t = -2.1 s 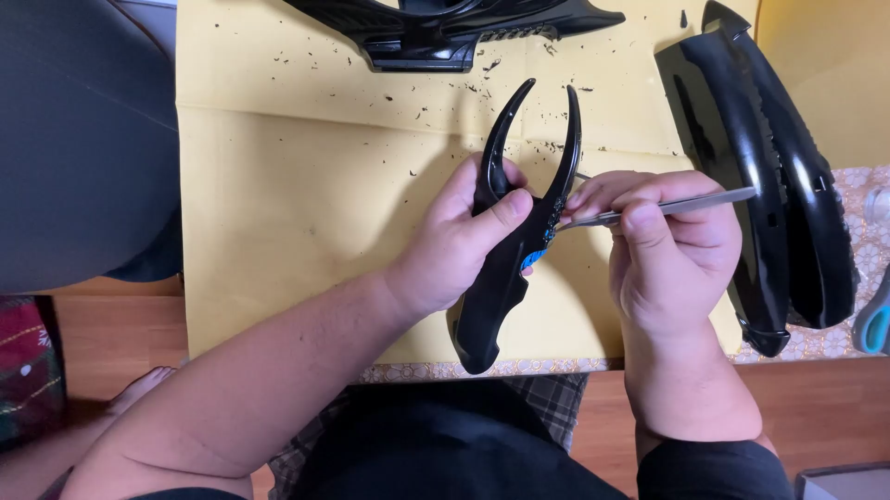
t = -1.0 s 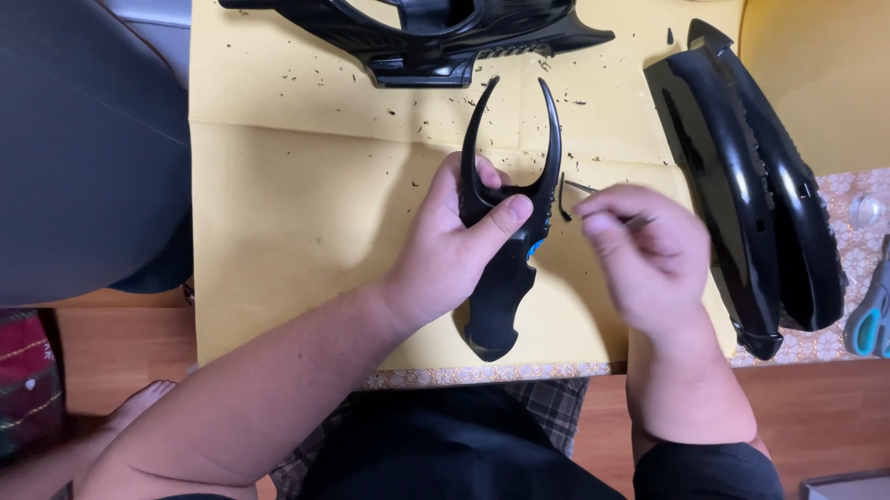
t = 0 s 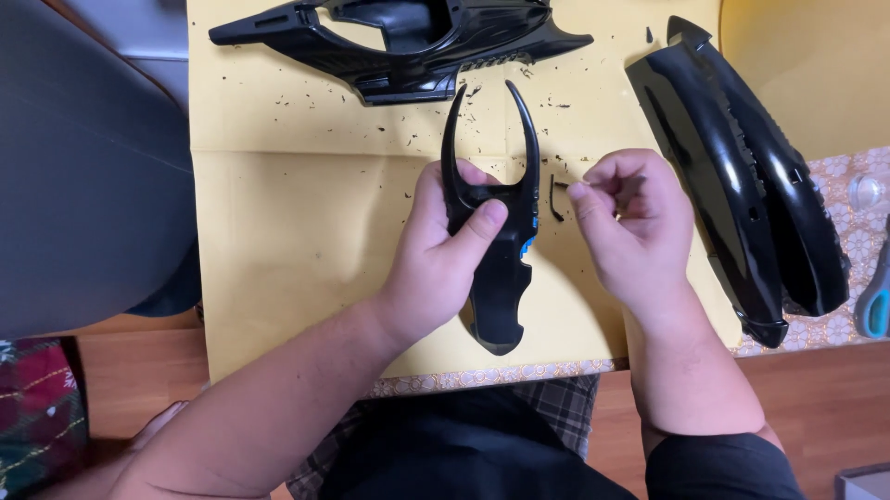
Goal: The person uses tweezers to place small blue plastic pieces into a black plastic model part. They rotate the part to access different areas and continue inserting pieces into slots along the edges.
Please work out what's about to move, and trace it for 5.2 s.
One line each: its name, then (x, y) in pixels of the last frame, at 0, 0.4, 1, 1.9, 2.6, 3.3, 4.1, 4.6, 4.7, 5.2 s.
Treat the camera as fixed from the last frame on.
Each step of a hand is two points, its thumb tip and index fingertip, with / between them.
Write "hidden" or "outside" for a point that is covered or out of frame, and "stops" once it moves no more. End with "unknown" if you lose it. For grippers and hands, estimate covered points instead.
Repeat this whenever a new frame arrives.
black pronged model part with blue details: (503, 239) (505, 235) (499, 245) (510, 236) (550, 242) (496, 192) (488, 195) stops
curved metal tweezers: (615, 229) (629, 221) (640, 266) (587, 219) (585, 231) (581, 245) (574, 251) (571, 252) stops
left hand: (497, 208)/(478, 185) (501, 200)/(495, 181) (492, 196)/(499, 194) (523, 269)/(485, 222) (527, 264)/(544, 204) (490, 229)/(520, 205) (482, 227)/(515, 217) stops
right hand: (579, 185)/(594, 183) (569, 208)/(579, 187) (612, 277)/(620, 248) (575, 224)/(559, 187) (682, 266)/(674, 198) (603, 254)/(581, 243) (573, 259)/(566, 250) stops

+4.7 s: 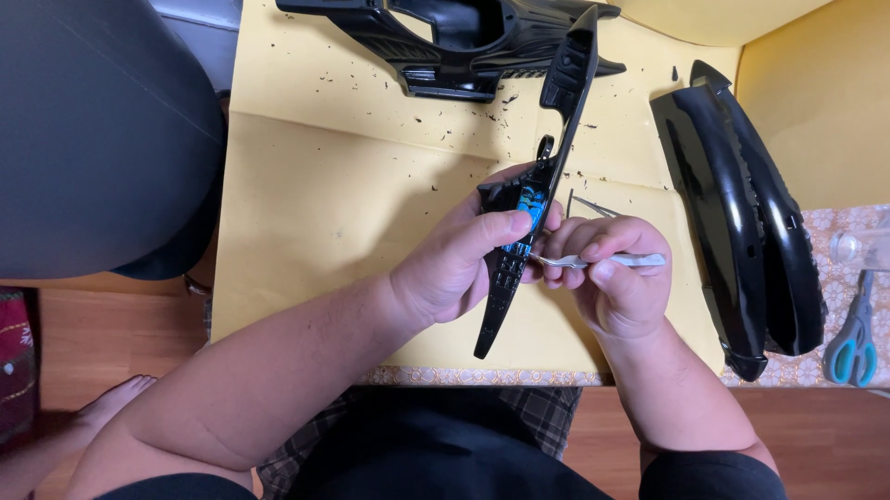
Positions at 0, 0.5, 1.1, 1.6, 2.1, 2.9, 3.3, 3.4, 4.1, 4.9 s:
black pronged model part with blue details: (534, 194) (535, 196) (536, 197) (541, 199) (548, 203) stops
curved metal tweezers: (599, 260) (598, 264) (598, 268) (604, 260) (609, 267) (610, 267) (612, 274) (630, 277) (625, 285) (617, 280)
left hand: (533, 220)/(553, 223) (533, 223)/(555, 224) (534, 229)/(557, 229) (538, 234)/(556, 213) (537, 242)/(555, 177) (540, 243)/(553, 175) (540, 242)/(552, 173) (546, 246)/(556, 169) (545, 245)/(557, 159) (544, 243)/(551, 158)
right hand: (594, 265)/(589, 259) (598, 269)/(592, 262) (596, 274)/(588, 267) (608, 265)/(597, 260) (606, 270)/(595, 266) (612, 270)/(598, 268) (613, 277)/(601, 272) (629, 281)/(618, 276) (619, 289)/(610, 282) (622, 285)/(605, 279)

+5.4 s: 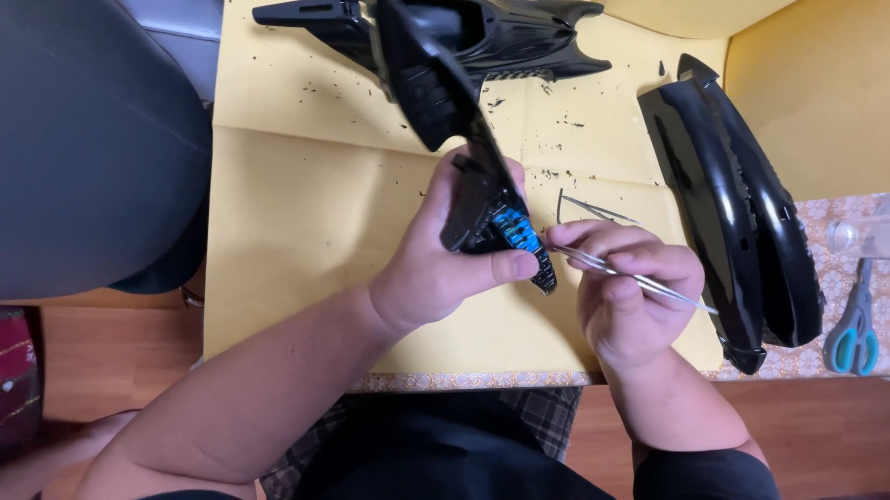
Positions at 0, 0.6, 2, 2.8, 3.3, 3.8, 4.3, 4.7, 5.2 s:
curved metal tweezers: (630, 278) (622, 301) (628, 291) (626, 299) (623, 301) (619, 302) (617, 301) (621, 297) (626, 289)
left hand: (535, 262)/(504, 182) (527, 256)/(487, 194) (527, 261)/(497, 190) (527, 256)/(492, 198) (528, 253)/(494, 189) (524, 252)/(495, 181) (526, 250)/(491, 165) (522, 250)/(495, 175) (520, 251)/(487, 171)
right hand: (617, 285)/(616, 262) (598, 299)/(596, 281) (597, 281)/(602, 270) (595, 292)/(597, 278) (589, 296)/(589, 281) (588, 296)/(589, 281) (585, 289)/(588, 278) (592, 291)/(591, 277) (592, 279)/(591, 267)

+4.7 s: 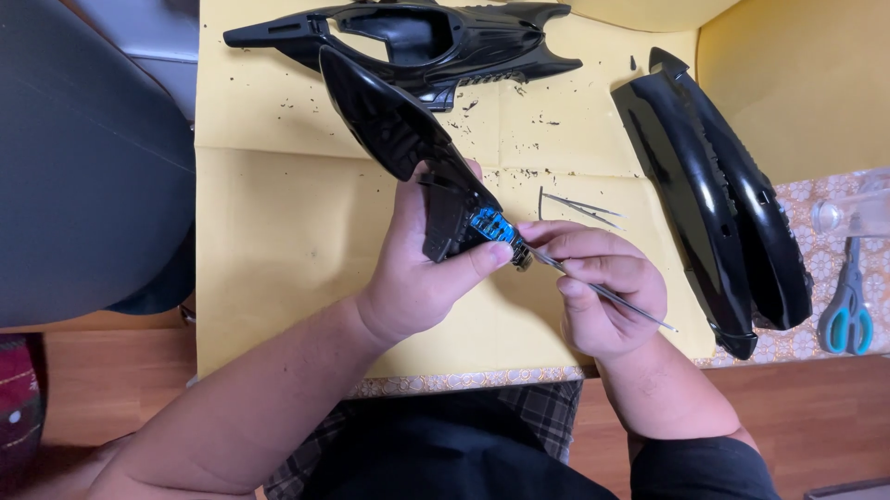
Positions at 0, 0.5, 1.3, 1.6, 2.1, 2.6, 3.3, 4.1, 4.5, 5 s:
black pronged model part with blue details: (455, 185) (453, 181) (470, 239) (466, 220) (454, 185) (459, 183) (461, 184) (461, 185) (459, 180) (467, 193)
curved metal tweezers: (598, 287) (602, 280) (585, 231) (616, 212) (636, 244) (596, 288) (596, 281) (601, 290) (611, 278) (557, 234)
left hand: (502, 248)/(470, 177) (499, 249)/(461, 173) (519, 268)/(497, 211) (518, 271)/(498, 204) (501, 245)/(482, 179) (504, 234)/(460, 168) (504, 238)/(465, 169) (505, 238)/(463, 156) (500, 234)/(464, 172) (505, 240)/(459, 173)
right hand: (570, 284)/(567, 270) (569, 272)/(567, 260) (528, 237)/(555, 221) (582, 201)/(588, 191) (625, 254)/(616, 215) (571, 281)/(562, 262) (571, 275)/(560, 259) (577, 283)/(567, 264) (592, 267)/(585, 251) (511, 246)/(520, 223)

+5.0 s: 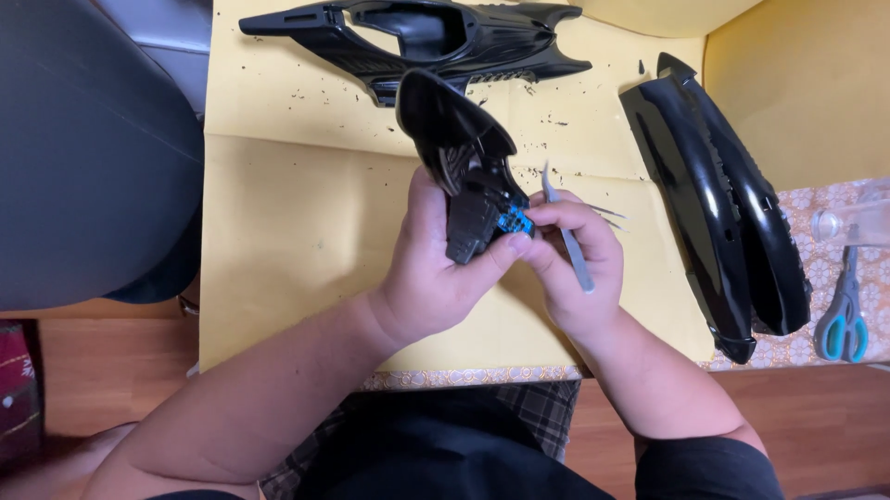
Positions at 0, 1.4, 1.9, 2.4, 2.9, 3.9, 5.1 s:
black pronged model part with blue details: (480, 187) (471, 169) (465, 163) (465, 165) (465, 162) (478, 178) (480, 184)
curved metal tweezers: (566, 232) (596, 218) (607, 293) (593, 297) (601, 292) (575, 267) (629, 245)
left hand: (516, 235)/(473, 167) (506, 220)/(466, 159) (501, 217)/(471, 161) (503, 220)/(472, 157) (502, 219)/(471, 159) (516, 230)/(474, 171) (497, 227)/(490, 180)
right hand: (520, 243)/(530, 220) (574, 210)/(558, 181) (582, 289)/(572, 256) (560, 291)/(556, 267) (573, 287)/(564, 265) (533, 240)/(535, 241) (608, 257)/(606, 234)

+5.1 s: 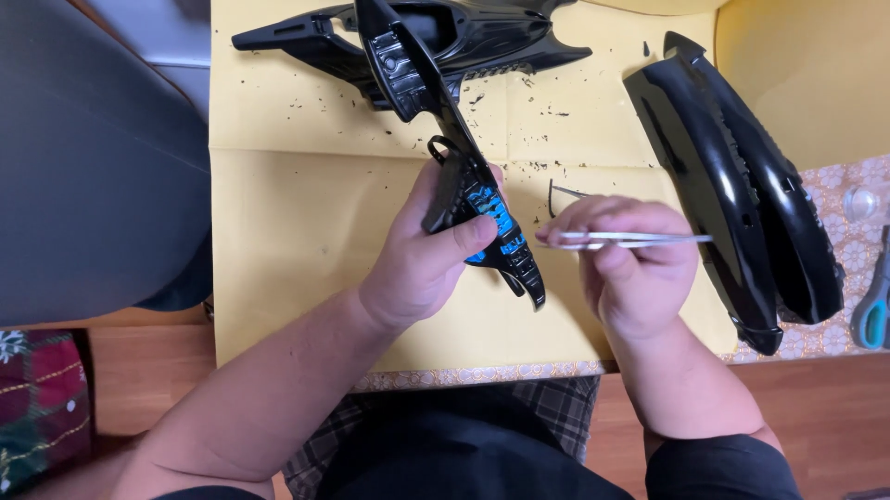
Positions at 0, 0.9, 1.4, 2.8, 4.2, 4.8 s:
curved metal tweezers: (623, 239) (605, 261) (604, 261) (599, 266) (588, 287) (589, 290)
left hand: (490, 225)/(481, 178) (495, 212)/(482, 179) (497, 211)/(483, 177) (493, 204)/(482, 173) (490, 206)/(497, 187) (492, 205)/(497, 191)
right hand: (601, 252)/(599, 228) (586, 265)/(577, 249) (576, 261)/(569, 246) (572, 265)/(567, 250) (564, 288)/(559, 266) (561, 288)/(562, 269)

